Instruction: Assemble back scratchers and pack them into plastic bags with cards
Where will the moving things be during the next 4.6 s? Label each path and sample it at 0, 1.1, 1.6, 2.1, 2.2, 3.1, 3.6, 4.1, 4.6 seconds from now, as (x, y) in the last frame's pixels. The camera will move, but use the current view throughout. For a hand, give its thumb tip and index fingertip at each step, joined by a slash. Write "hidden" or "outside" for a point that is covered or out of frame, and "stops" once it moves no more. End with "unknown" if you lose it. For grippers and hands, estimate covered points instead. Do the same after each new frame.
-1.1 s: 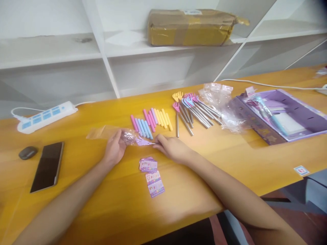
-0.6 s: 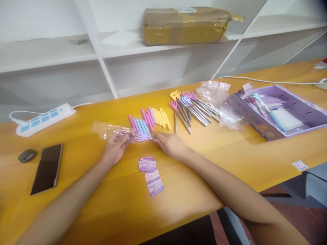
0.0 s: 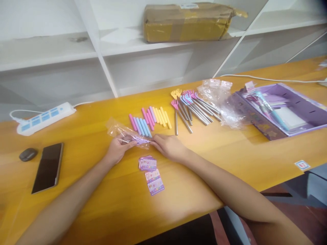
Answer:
purple back scratcher: (152, 142) (140, 136) (132, 135) (131, 135) (130, 135) (130, 138) (128, 130) (124, 127) (123, 126)
clear plastic bag: (128, 134) (120, 128) (116, 127) (119, 127) (119, 127) (120, 126) (125, 126) (121, 124) (119, 122)
left hand: (136, 141)/(133, 137) (128, 132)/(126, 131) (124, 129)/(123, 130) (126, 130)/(126, 131) (127, 131)/(128, 132) (135, 139)/(136, 140) (143, 151)/(143, 149) (137, 143)/(137, 141) (140, 144)/(139, 141)
right hand: (151, 143)/(154, 143) (150, 141)/(155, 143) (149, 147)/(152, 147) (153, 149)/(151, 149) (152, 149)/(151, 149) (149, 154)/(153, 155) (146, 153)/(154, 151) (155, 147)/(151, 144) (149, 150)/(146, 147)

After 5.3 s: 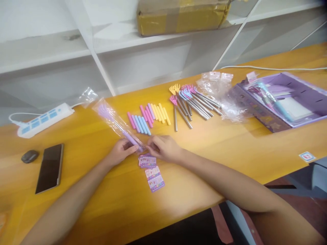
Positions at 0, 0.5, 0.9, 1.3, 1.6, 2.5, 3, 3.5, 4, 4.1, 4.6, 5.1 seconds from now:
purple back scratcher: (122, 129) (127, 133) (127, 133) (127, 131) (123, 134) (122, 138) (122, 139) (121, 140) (123, 140) (123, 139) (124, 137) (125, 136)
clear plastic bag: (115, 122) (123, 129) (123, 128) (123, 126) (114, 128) (113, 132) (114, 134) (113, 136) (114, 133) (114, 133) (115, 130) (115, 129)
left hand: (139, 147)/(141, 146) (137, 154)/(140, 148) (139, 155)/(140, 146) (138, 143)/(140, 147) (140, 147)/(142, 148) (145, 154)/(144, 150) (144, 153)/(144, 151) (144, 154)/(145, 150) (144, 155)/(147, 151) stops
right hand: (148, 146)/(150, 146) (148, 146)/(151, 146) (148, 145)/(152, 146) (148, 145)/(151, 146) (148, 143)/(151, 143) (151, 146)/(154, 146) (151, 146)/(150, 140) (144, 154)/(144, 136) (143, 156)/(142, 139) (143, 155)/(142, 139) (143, 154)/(141, 140) (144, 153)/(141, 140)

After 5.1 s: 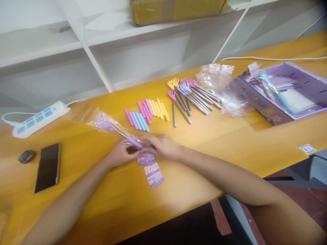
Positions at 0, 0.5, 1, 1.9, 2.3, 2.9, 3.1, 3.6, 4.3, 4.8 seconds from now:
purple back scratcher: (122, 134) (122, 138) (120, 136) (122, 165) (126, 188) (127, 181) (128, 184) (128, 184) (131, 186) (132, 186)
clear plastic bag: (111, 127) (111, 133) (111, 131) (122, 165) (127, 184) (129, 180) (130, 181) (130, 181) (133, 183) (133, 183)
small purple printed card: (146, 159) (146, 159) (146, 159) (146, 159) (145, 150) (146, 144) (146, 144) (146, 135) (140, 133) (139, 137)
left hand: (143, 152)/(145, 150) (142, 151)/(144, 148) (142, 151)/(144, 147) (118, 128)/(116, 133) (128, 134)/(126, 148) (129, 132)/(119, 130) (130, 133)/(118, 132) (131, 135)/(132, 135) (128, 137)/(133, 132) (127, 138)/(135, 132)
right hand: (142, 150)/(139, 138) (146, 142)/(143, 132) (145, 148)/(148, 143) (145, 166)/(148, 151) (146, 151)/(147, 148) (147, 141)/(145, 142) (147, 141)/(149, 142) (147, 132)/(149, 132) (147, 134)/(145, 132) (146, 137)/(145, 134)

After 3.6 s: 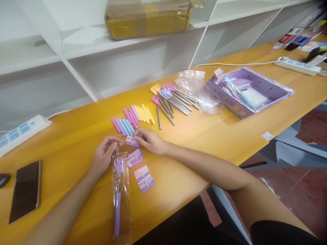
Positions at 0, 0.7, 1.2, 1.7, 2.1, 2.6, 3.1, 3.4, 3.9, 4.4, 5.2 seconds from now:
purple back scratcher: (119, 194) (122, 195) (122, 196) (124, 196) (123, 196) (123, 195) (124, 194) (124, 196) (127, 190) (126, 191) (119, 166)
clear plastic bag: (120, 191) (123, 192) (124, 192) (125, 192) (125, 192) (126, 192) (125, 192) (125, 192) (128, 190) (127, 190) (118, 164)
small purple printed card: (132, 142) (126, 140) (126, 145) (127, 144) (128, 146) (127, 149) (127, 149) (129, 150) (129, 146) (126, 146) (101, 134)
left hand: (118, 143)/(119, 143) (116, 146)/(121, 140) (114, 147)/(122, 140) (115, 148)/(125, 140) (116, 148)/(126, 139) (117, 149)/(126, 138) (118, 149)/(127, 138) (127, 152)/(126, 133) (129, 153)/(130, 144) (127, 149)/(128, 146) (101, 136)/(99, 140)
right hand: (134, 138)/(136, 139) (134, 141)/(132, 139) (133, 143)/(132, 141) (134, 142)/(132, 140) (136, 142)/(131, 141) (135, 146)/(129, 145) (134, 142)/(132, 137) (133, 143)/(134, 138) (134, 143)/(133, 142) (132, 152)/(134, 150) (126, 180)/(127, 170)

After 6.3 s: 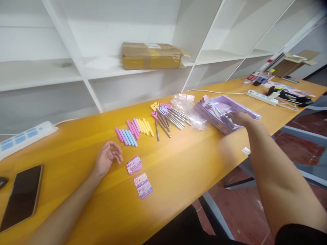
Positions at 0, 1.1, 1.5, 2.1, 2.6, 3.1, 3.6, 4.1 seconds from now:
left hand: (112, 143)/(116, 148) (42, 191)/(8, 198) (78, 180)/(72, 168) (120, 151)/(122, 142) (117, 153)/(121, 143) (36, 213)/(6, 205) (35, 212)/(19, 204) (34, 212)/(4, 206)

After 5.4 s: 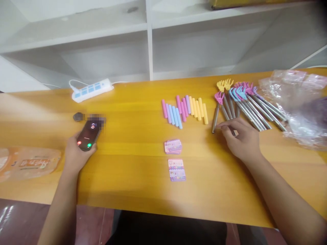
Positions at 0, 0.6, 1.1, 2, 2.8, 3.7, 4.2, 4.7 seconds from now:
black smartphone: (90, 133) (92, 133) (93, 133) hidden (121, 128) stops

